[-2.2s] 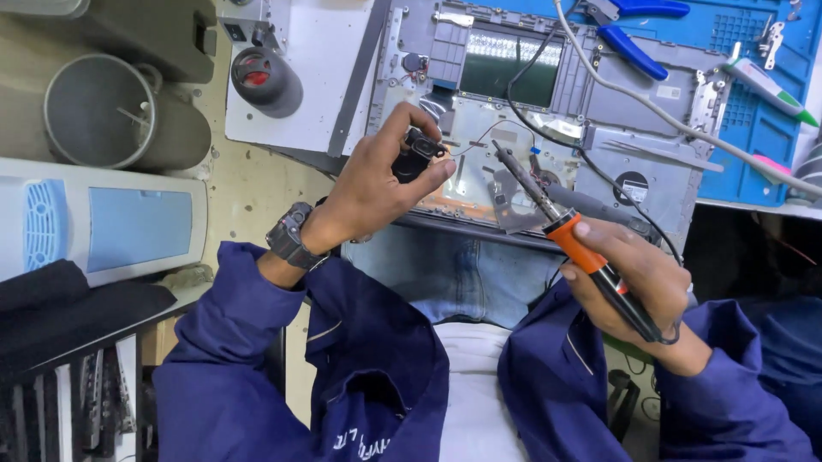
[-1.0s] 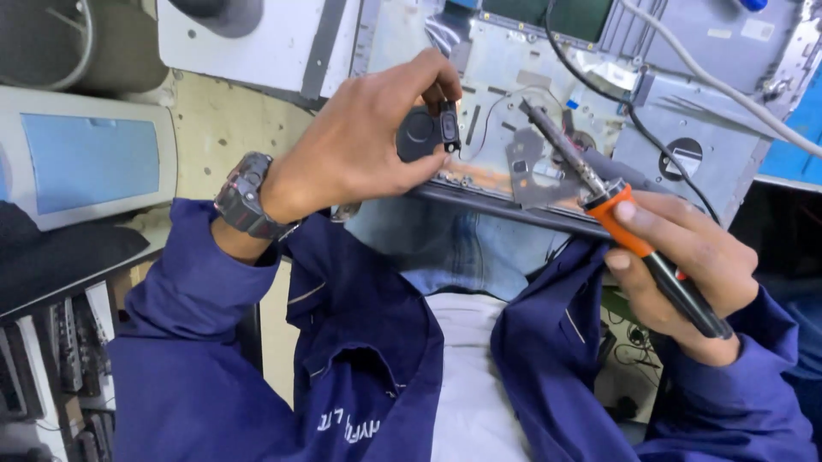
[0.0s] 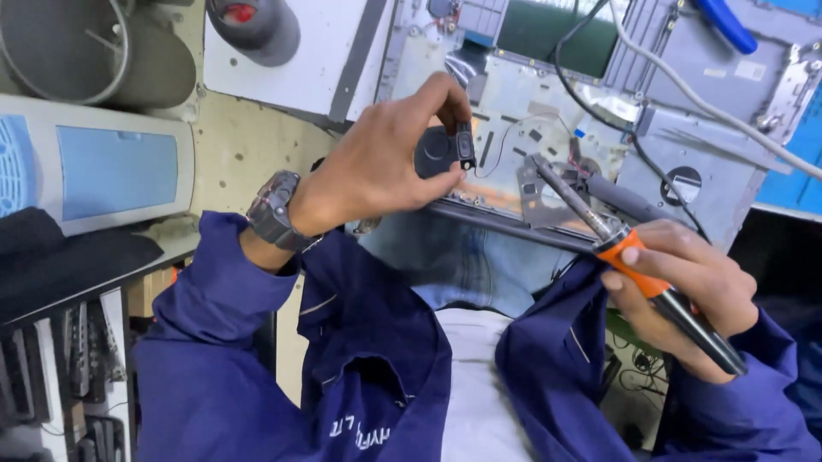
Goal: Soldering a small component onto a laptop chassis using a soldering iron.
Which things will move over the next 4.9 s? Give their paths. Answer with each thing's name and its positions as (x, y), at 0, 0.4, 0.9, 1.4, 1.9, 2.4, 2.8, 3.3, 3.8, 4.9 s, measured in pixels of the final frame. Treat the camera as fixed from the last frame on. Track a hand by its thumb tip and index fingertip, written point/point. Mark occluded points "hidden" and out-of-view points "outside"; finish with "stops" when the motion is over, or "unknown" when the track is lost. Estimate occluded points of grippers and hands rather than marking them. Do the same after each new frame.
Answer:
orange and black soldering iron: (629, 257) (625, 248) (613, 259) (558, 263) (556, 260) (553, 259) (552, 270) (644, 280) (617, 280) (601, 270)
small black speaker module: (446, 149) (443, 156) (449, 166) (455, 166) (458, 166) (457, 166) (457, 167) (468, 147) (451, 163) (469, 162)
left hand: (464, 170)/(462, 123) (466, 180)/(466, 126) (460, 184)/(458, 146) (467, 180)/(446, 150) (468, 178)/(451, 149) (470, 182)/(449, 152) (469, 181)/(459, 148) (474, 180)/(495, 92) (482, 190)/(474, 162) (482, 200)/(480, 130)
right hand: (605, 275)/(627, 254) (622, 286)/(621, 243) (610, 283)/(637, 248) (547, 279)/(569, 255) (543, 271)/(558, 252) (540, 274)/(558, 256) (538, 281)/(551, 267) (624, 322)/(650, 277) (603, 314)/(617, 266) (603, 318)/(604, 248)

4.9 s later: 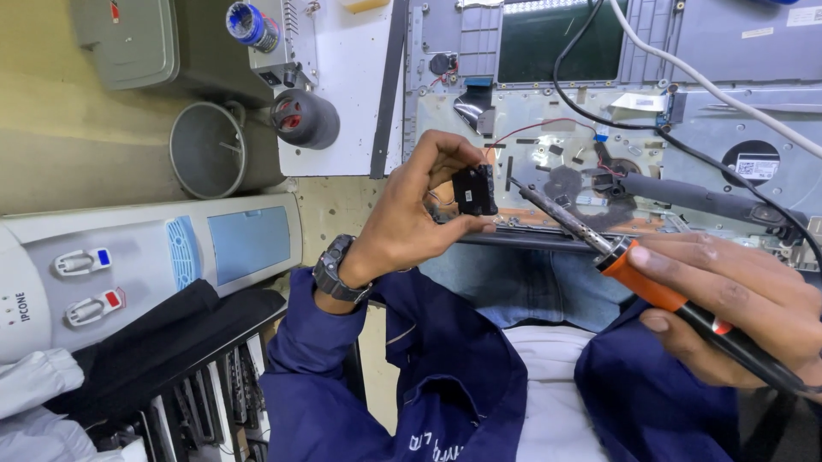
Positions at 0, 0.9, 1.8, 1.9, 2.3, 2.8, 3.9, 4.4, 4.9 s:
orange and black soldering iron: (637, 272) (615, 278) (613, 280) (615, 280) (612, 280) (610, 277) (609, 279) stops
left hand: (496, 221)/(475, 160) (491, 210)/(499, 181) stops
right hand: (653, 324)/(633, 249) (631, 317)/(609, 264) (627, 319)/(606, 271) (627, 316)/(611, 270) (627, 319)/(608, 276) (623, 317)/(608, 272) (623, 321)/(607, 276) (624, 318)/(608, 282) (622, 317)/(607, 285)

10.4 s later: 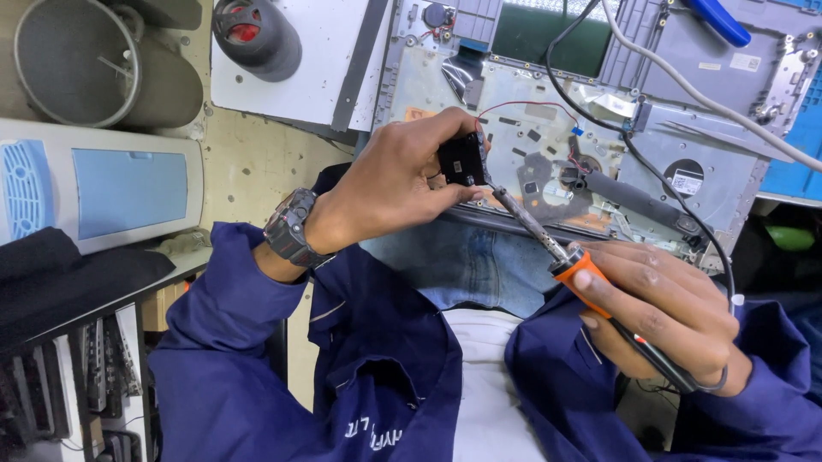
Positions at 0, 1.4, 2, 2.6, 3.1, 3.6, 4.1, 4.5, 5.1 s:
orange and black soldering iron: (582, 278) (634, 238) (620, 248) (581, 240) stops
small black speaker module: (462, 159) (449, 119) (459, 137) (466, 138) (466, 136) (466, 137) (467, 137) (466, 137) (461, 141)
left hand: (484, 195)/(475, 148) (476, 140)/(481, 88) (480, 152)/(488, 121) (474, 153)/(478, 132) (477, 155)/(479, 123) (479, 156)/(481, 123) (479, 156)/(483, 123) (480, 156)/(484, 123) (477, 159)/(476, 130)
right hand: (585, 308)/(579, 277) (624, 285)/(658, 235) (619, 277)/(626, 241) (569, 269)/(585, 234) (555, 272)/(579, 230) (553, 274)/(580, 231) (557, 273)/(580, 230) (555, 278)/(582, 229) (555, 284)/(584, 235)

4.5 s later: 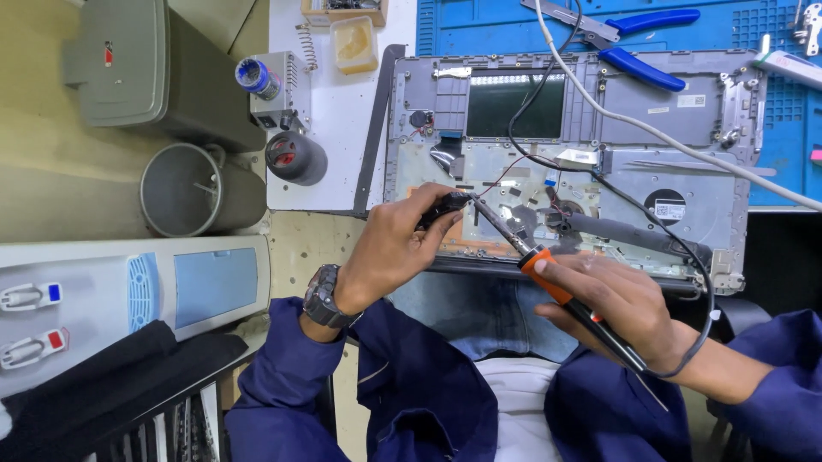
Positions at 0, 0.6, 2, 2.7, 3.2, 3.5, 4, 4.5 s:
orange and black soldering iron: (546, 272) (548, 275) (545, 278) (545, 276) (543, 275) (542, 274) (603, 264) (610, 271)
small black speaker module: (444, 205) (441, 209) (443, 210) (444, 209) (440, 211) (441, 210) (424, 188) (419, 196)
left hand: (457, 218)/(457, 193) (456, 221)/(452, 198) (456, 221)/(460, 197) (457, 219)/(459, 196) (458, 221)/(456, 198) (458, 220)/(458, 198) (434, 203)/(419, 140) (430, 198)/(437, 164)
right hand: (537, 310)/(543, 265) (538, 316)/(547, 269) (540, 315)/(535, 271) (540, 311)/(533, 271) (540, 308)/(532, 273) (539, 304)/(530, 269) (602, 297)/(596, 254) (613, 312)/(599, 256)

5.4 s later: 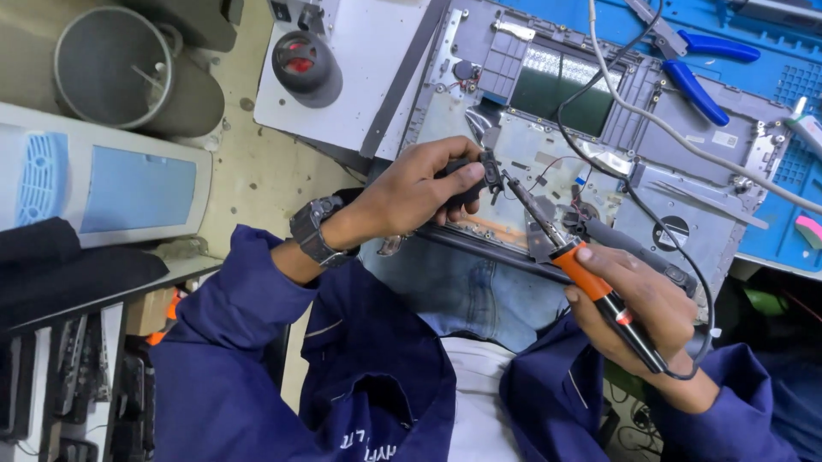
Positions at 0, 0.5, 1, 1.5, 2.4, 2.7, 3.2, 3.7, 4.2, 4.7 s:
orange and black soldering iron: (579, 266) (572, 269) (578, 267) (573, 276) (568, 273) (567, 279) (563, 274) (597, 277) (586, 291) (591, 284)
small black speaker module: (473, 175) (470, 175) (474, 175) (473, 175) (473, 176) (473, 175) (472, 175) (480, 171) (480, 194) (480, 190)
left hand: (482, 169)/(478, 182) (480, 165)/(470, 185) (481, 168)/(474, 186) (481, 166)/(472, 186) (480, 169)/(473, 186) (479, 168)/(472, 186) (479, 170)/(472, 185) (491, 187)/(478, 181) (491, 200)/(489, 187) (487, 197)/(480, 187)
right hand: (570, 287)/(588, 254) (565, 289)/(579, 257) (569, 291)/(586, 257) (565, 297)/(577, 265) (559, 294)/(571, 264) (562, 299)/(569, 273) (558, 293)/(564, 271) (589, 300)/(603, 271) (578, 322)/(593, 284) (581, 311)/(596, 282)

